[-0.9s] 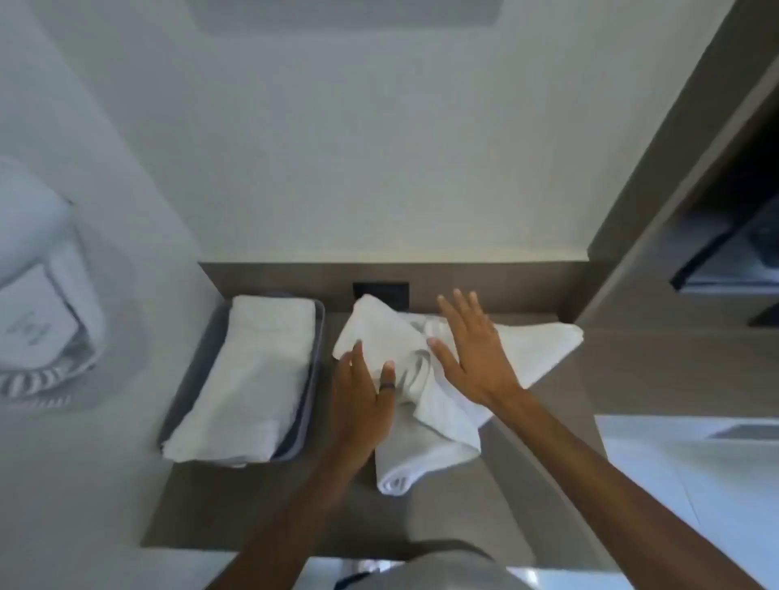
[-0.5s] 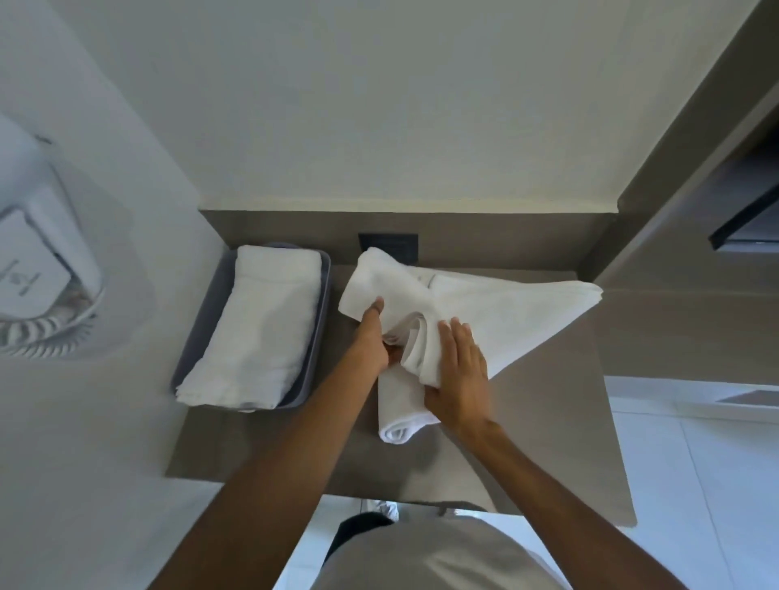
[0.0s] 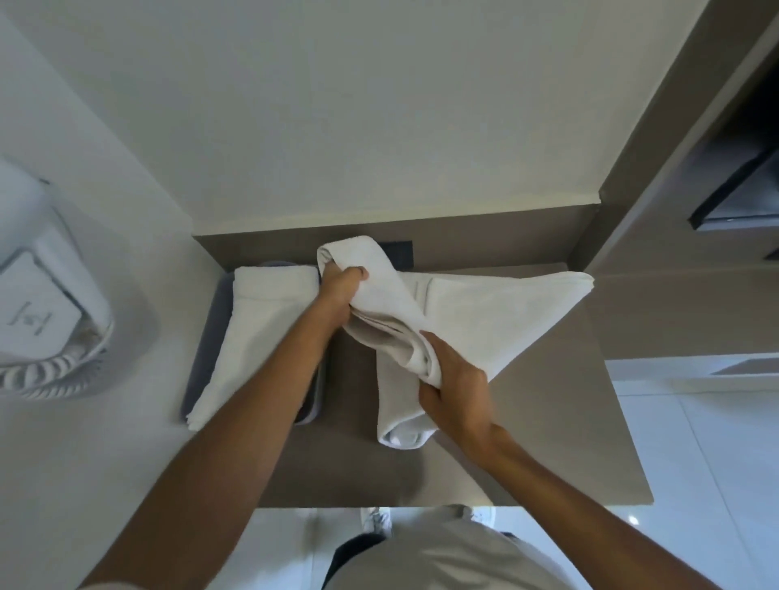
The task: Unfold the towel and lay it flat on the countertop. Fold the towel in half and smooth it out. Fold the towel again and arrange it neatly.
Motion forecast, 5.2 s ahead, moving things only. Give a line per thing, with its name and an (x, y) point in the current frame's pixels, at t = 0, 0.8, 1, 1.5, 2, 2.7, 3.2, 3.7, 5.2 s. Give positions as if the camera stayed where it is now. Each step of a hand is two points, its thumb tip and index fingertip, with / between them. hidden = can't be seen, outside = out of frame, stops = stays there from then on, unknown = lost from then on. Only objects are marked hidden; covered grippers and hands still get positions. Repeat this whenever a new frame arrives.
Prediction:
large white bath towel: (441, 326) (369, 344) (379, 349) (394, 353) (414, 360) (432, 363) (436, 362) (460, 365) (505, 368)
left hand: (366, 275)/(354, 265) (258, 286)/(253, 274) (306, 309)/(304, 289) (434, 386)/(427, 349) (471, 428)/(476, 391) (296, 334)/(254, 326) (334, 339)/(332, 284) (411, 384)/(406, 355) (508, 371)/(499, 343)
right hand: (417, 377)/(423, 335) (249, 432)/(252, 396) (361, 367)/(378, 335) (501, 388)/(534, 376) (498, 395)/(517, 368) (334, 346)/(344, 322) (375, 321)/(364, 323) (423, 353)/(422, 344) unknown

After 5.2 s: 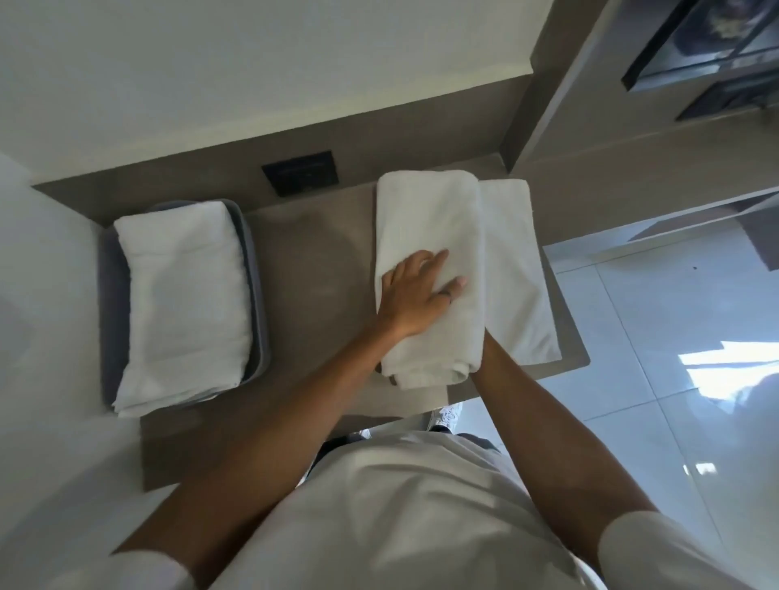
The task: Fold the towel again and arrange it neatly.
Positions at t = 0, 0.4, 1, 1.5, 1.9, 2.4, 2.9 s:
large white bath towel: (453, 275) (457, 272) (460, 243) (469, 249) (422, 268) (170, 294) (178, 302)
left hand: (457, 277)/(443, 250) (455, 295)/(433, 257) (491, 257)/(464, 223) (456, 253)/(409, 255) (419, 306)/(409, 287) (144, 342)/(114, 297) (243, 360)/(207, 319)

